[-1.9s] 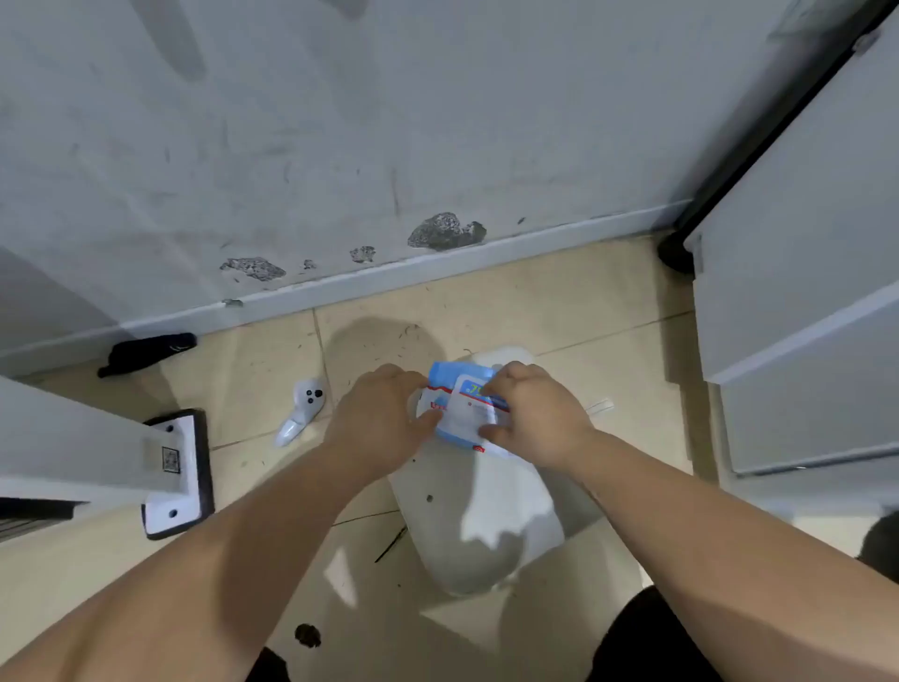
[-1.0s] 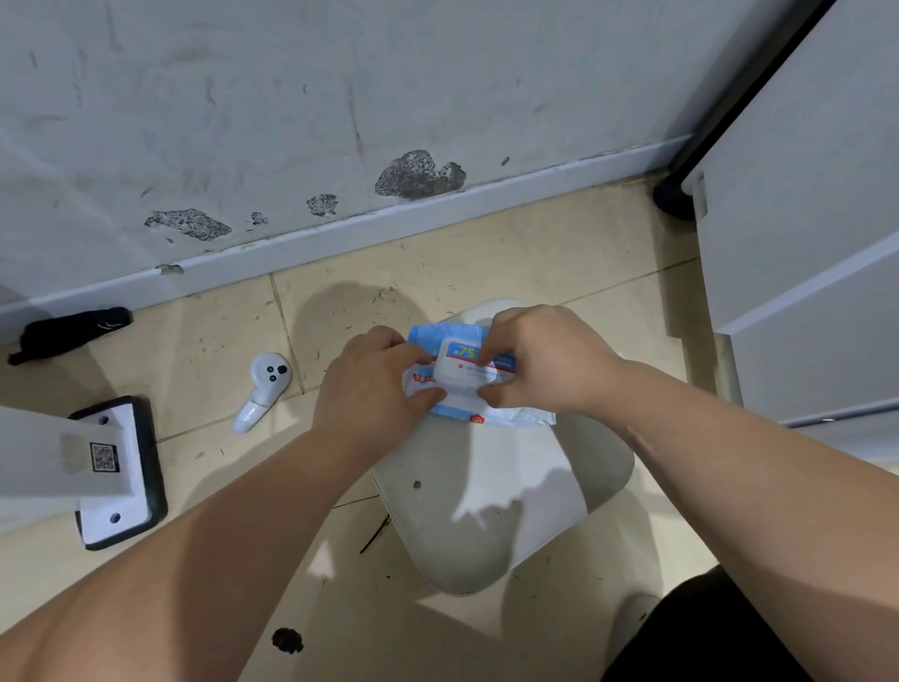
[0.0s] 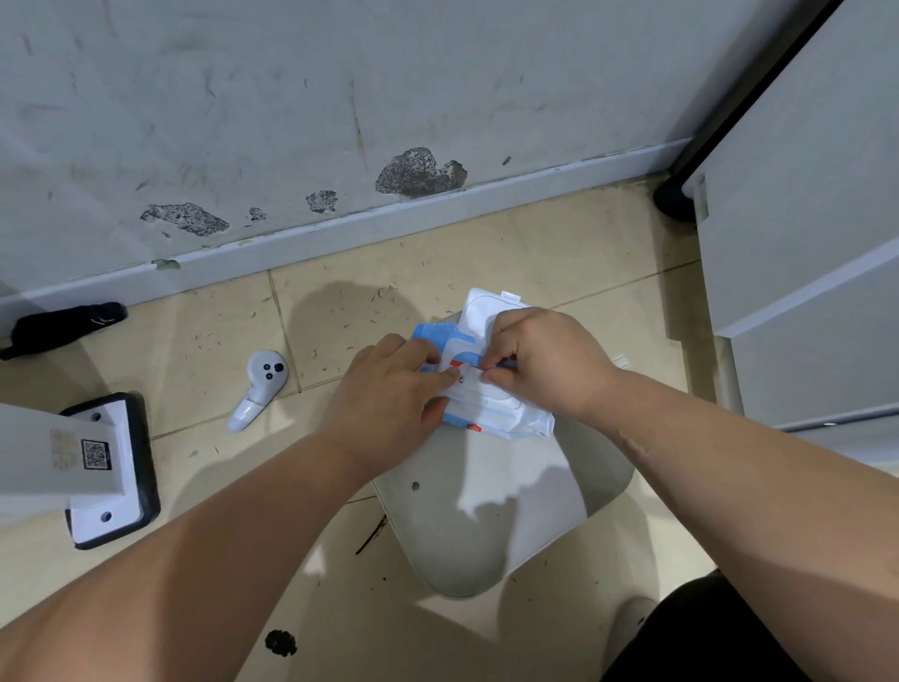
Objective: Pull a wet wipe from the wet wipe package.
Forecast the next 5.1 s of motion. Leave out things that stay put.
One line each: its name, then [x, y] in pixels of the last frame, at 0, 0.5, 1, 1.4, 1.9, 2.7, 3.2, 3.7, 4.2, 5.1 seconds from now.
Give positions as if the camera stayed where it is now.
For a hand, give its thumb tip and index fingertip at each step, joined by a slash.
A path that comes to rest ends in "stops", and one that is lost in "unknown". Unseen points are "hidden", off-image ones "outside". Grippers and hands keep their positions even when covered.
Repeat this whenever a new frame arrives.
white wet wipe: hidden hidden hidden hidden [493, 363] [486, 368] [506, 336] [509, 325] [579, 235] [587, 422]
left hand: [437, 394]/[448, 376] [430, 401]/[450, 375] [436, 397]/[448, 371] [433, 399]/[448, 372] [435, 397]/[448, 372] [435, 397]/[449, 373] [438, 394]/[451, 370] [424, 417]/[461, 396] [422, 413]/[460, 397] [462, 323]/[473, 316]
right hand: [484, 374]/[481, 372] [481, 365]/[496, 381] [494, 355]/[500, 368] [481, 374]/[488, 379] [507, 342]/[515, 354] [484, 353]/[492, 355] [516, 289]/[520, 298] [535, 256]/[541, 268] [647, 109]/[652, 124] [552, 405]/[572, 404]

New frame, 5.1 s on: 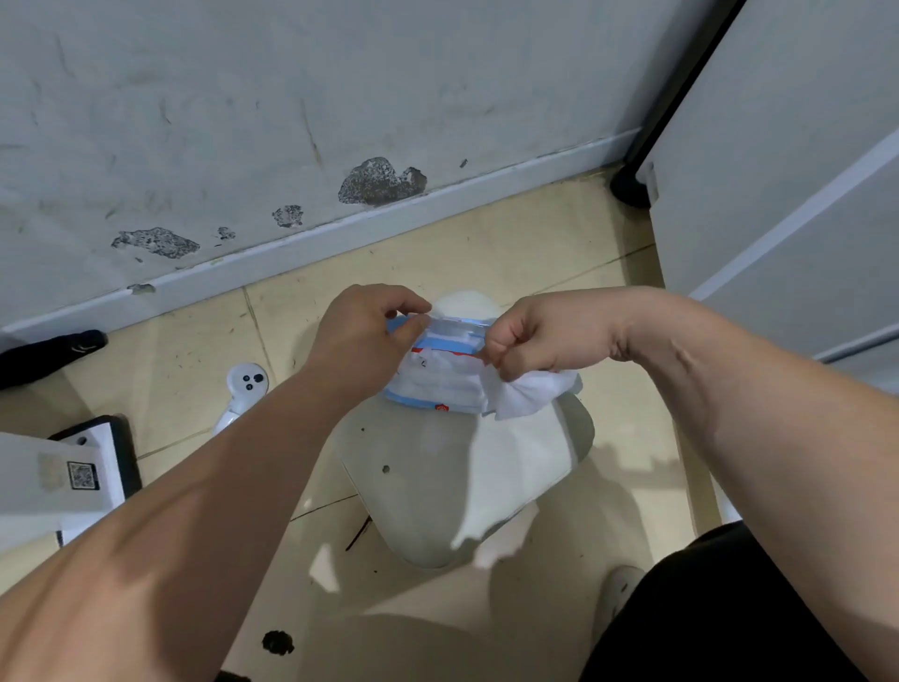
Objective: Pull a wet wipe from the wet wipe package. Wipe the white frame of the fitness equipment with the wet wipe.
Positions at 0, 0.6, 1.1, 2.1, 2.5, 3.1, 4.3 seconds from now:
white wet wipe: [531, 389] [543, 385] [511, 318] hidden hidden hidden hidden
left hand: [416, 313]/[426, 306] [436, 382]/[439, 369] [430, 370]/[443, 338] unknown
right hand: [498, 377]/[517, 375] [548, 371]/[557, 373] [505, 265]/[516, 276] unknown

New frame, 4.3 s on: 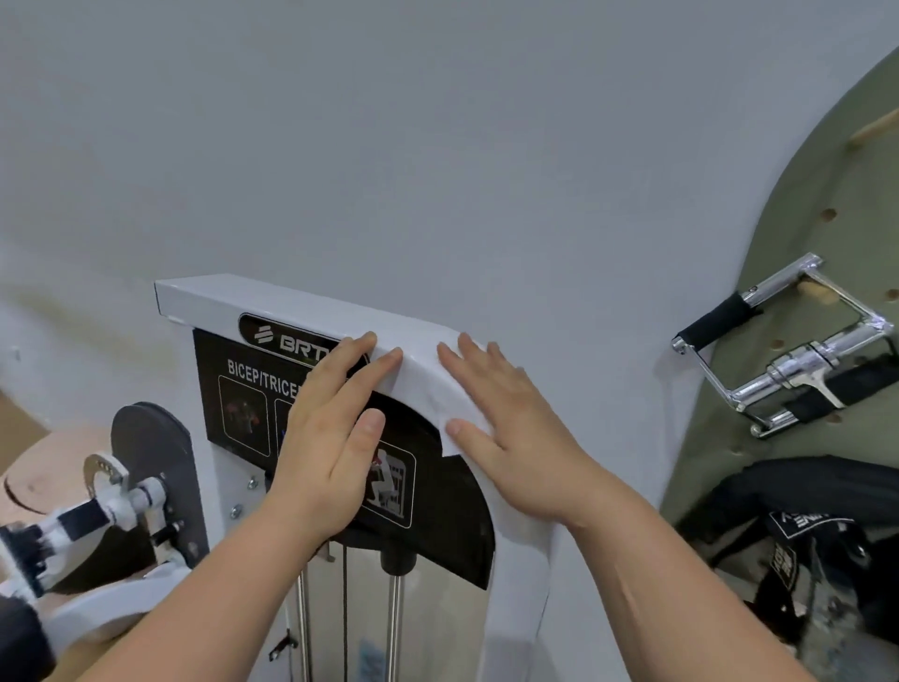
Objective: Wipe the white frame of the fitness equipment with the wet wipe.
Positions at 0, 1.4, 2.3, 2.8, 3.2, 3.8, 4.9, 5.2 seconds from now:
white wet wipe: [457, 408] [196, 298] [182, 298] [178, 292] [166, 318] [166, 305] [196, 355] [198, 339]
left hand: [375, 396]/[391, 351] [175, 386]/[198, 347] [176, 391]/[200, 352] [170, 400]/[186, 363] [190, 427]/[186, 387] [190, 427]/[179, 387] [189, 440]/[186, 392] [191, 439]/[184, 392]
right hand: [452, 415]/[441, 344] [190, 311]/[187, 271] [177, 306]/[165, 270] [190, 330]/[165, 283] [164, 343]/[161, 307] [169, 341]/[149, 280] [201, 368]/[226, 366] [198, 372]/[189, 325]

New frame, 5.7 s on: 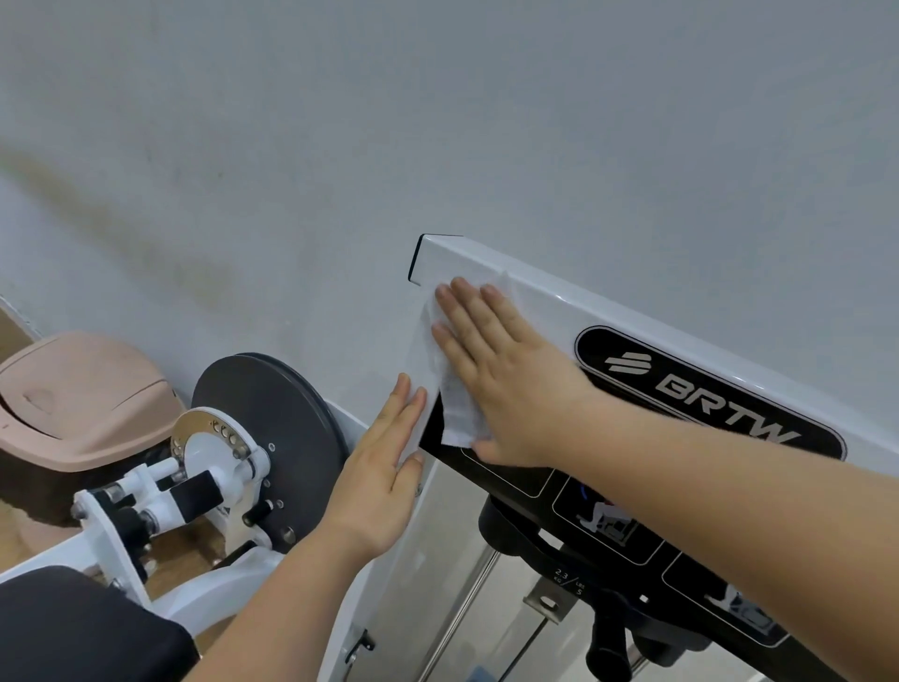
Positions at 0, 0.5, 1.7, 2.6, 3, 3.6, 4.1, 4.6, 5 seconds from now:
white wet wipe: [461, 373] [441, 341] [512, 459] [615, 517] [709, 473] [808, 632] outside outside [888, 539]
left hand: [415, 446]/[425, 388] [396, 464]/[396, 402] [430, 482]/[430, 403] [482, 496]/[475, 412] [562, 526]/[558, 428] [703, 610]/[702, 500] [761, 645]/[751, 537] [767, 659]/[791, 552] [755, 633]/[755, 534]
right hand: [451, 425]/[441, 308] [418, 393]/[419, 289] [504, 477]/[478, 397] [600, 528]/[584, 442] [696, 485]/[703, 387] [794, 637]/[791, 544] [891, 620]/outside outside [860, 549]/outside

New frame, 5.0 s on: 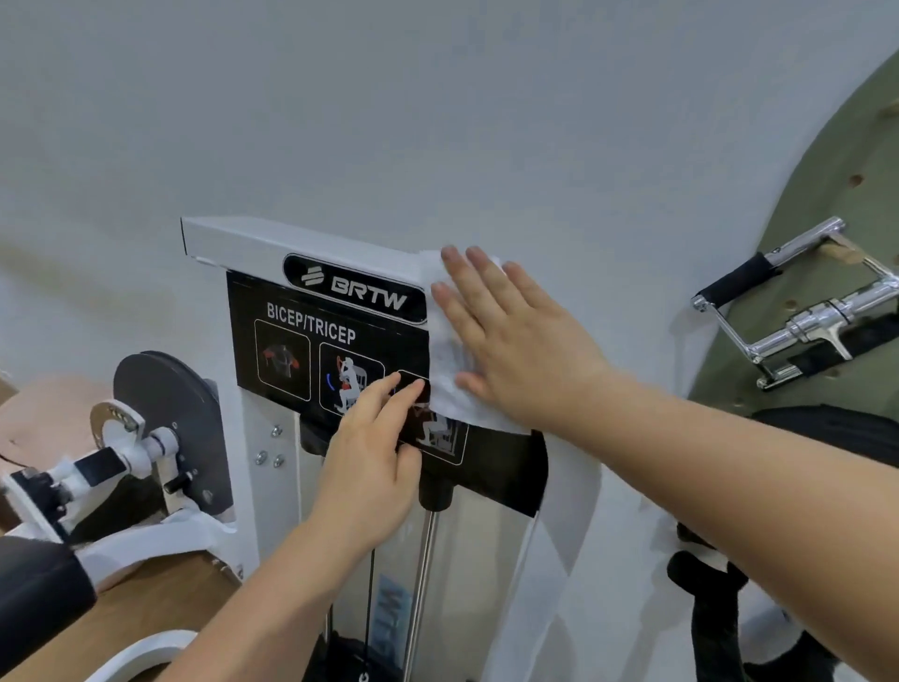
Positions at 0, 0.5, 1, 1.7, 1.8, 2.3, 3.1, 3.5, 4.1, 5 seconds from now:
white wet wipe: [461, 352] [518, 383] [486, 341] [563, 402] [579, 442] [590, 414] [583, 530] [594, 503] [555, 563] [566, 582]
left hand: [403, 441]/[417, 378] [440, 378]/[451, 297] [443, 366]/[455, 313] [563, 434]/[579, 358] [568, 460]/[578, 377] [575, 483]/[581, 401] [549, 483]/[575, 395] [542, 493]/[574, 395] [510, 551]/[565, 467] [521, 681]/[537, 587]
right hand: [450, 364]/[448, 269] [517, 376]/[536, 308] [479, 331]/[474, 266] [539, 405]/[583, 337] [552, 458]/[606, 397] [599, 402]/[589, 350] [577, 533]/[591, 477] [602, 508]/[594, 436] [582, 544]/[596, 499] [595, 551]/[592, 496]

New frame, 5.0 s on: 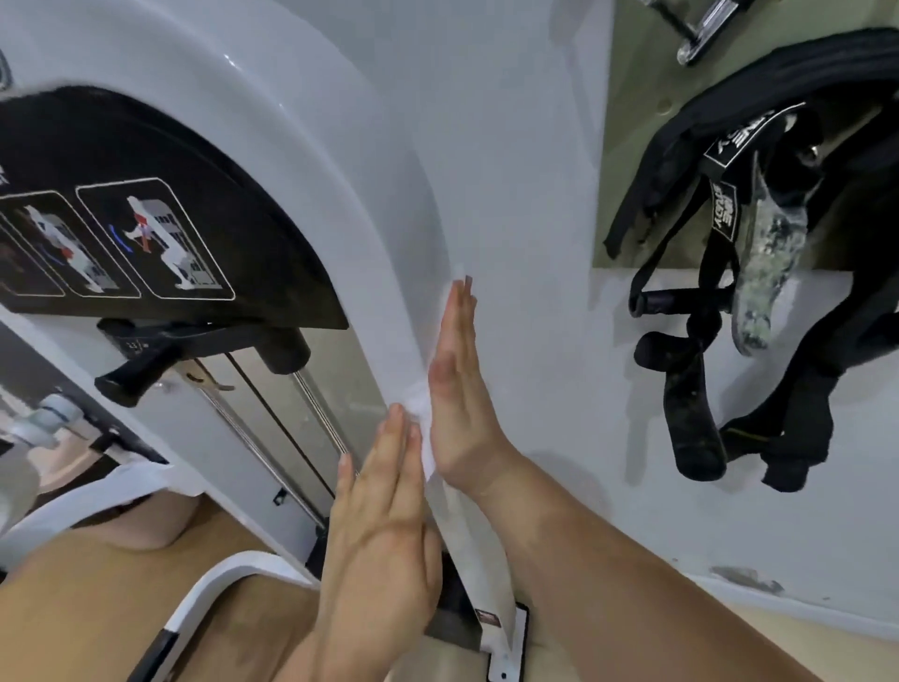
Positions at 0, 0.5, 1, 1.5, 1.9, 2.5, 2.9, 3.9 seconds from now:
white wet wipe: [428, 398] [435, 429] [458, 487] [476, 525] [478, 515] [479, 537] [491, 582] [506, 641]
left hand: [415, 519]/[415, 416] [404, 563]/[415, 444] [442, 569]/[427, 480] [453, 602]/[446, 531] [459, 597]/[455, 553] [456, 602]/[461, 563] [469, 630]/[474, 584] [487, 671]/[487, 618]
right hand: [432, 344]/[460, 289] [451, 369]/[467, 321] [467, 459]/[481, 401] [475, 533]/[484, 461] [487, 533]/[487, 449] [479, 570]/[483, 482] [496, 591]/[501, 522] [510, 621]/[515, 582]

